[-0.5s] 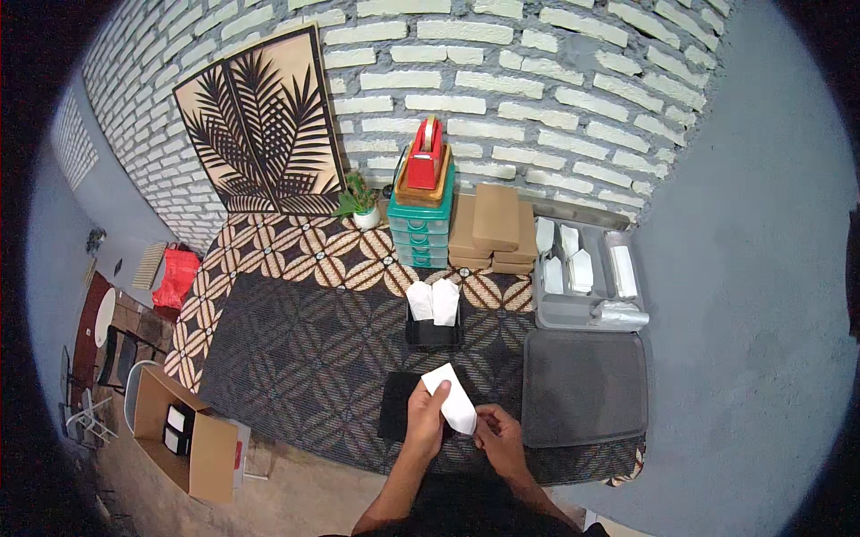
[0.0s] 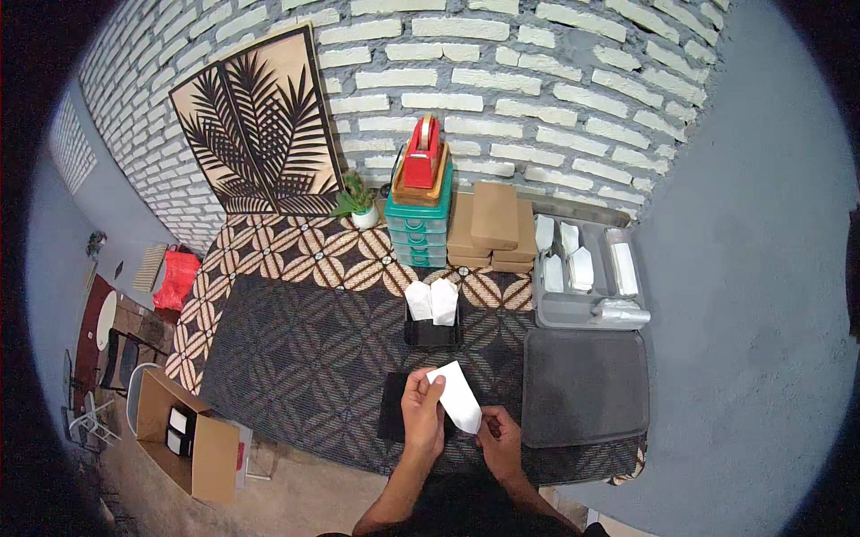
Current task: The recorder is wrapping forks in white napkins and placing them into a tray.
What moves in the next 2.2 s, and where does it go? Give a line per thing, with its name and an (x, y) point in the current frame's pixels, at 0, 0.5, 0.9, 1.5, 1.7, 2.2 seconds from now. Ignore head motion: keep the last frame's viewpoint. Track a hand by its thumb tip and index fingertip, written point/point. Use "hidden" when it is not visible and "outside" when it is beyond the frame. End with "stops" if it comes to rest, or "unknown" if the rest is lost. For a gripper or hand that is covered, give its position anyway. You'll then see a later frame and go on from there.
fork wrapped in white napkin: (457, 399) (469, 391) (481, 379) (483, 382) (485, 388) (482, 370)
left hand: (441, 380)/(437, 373) (473, 393)/(467, 374) (485, 387)/(479, 371) (474, 383)/(474, 377) (466, 391)/(469, 388) (479, 387)/(478, 389)
right hand: (476, 422)/(475, 414) (490, 413)/(485, 409) (499, 400)/(497, 395) (503, 380)/(499, 380) (505, 378)/(501, 379) (509, 372)/(499, 374)

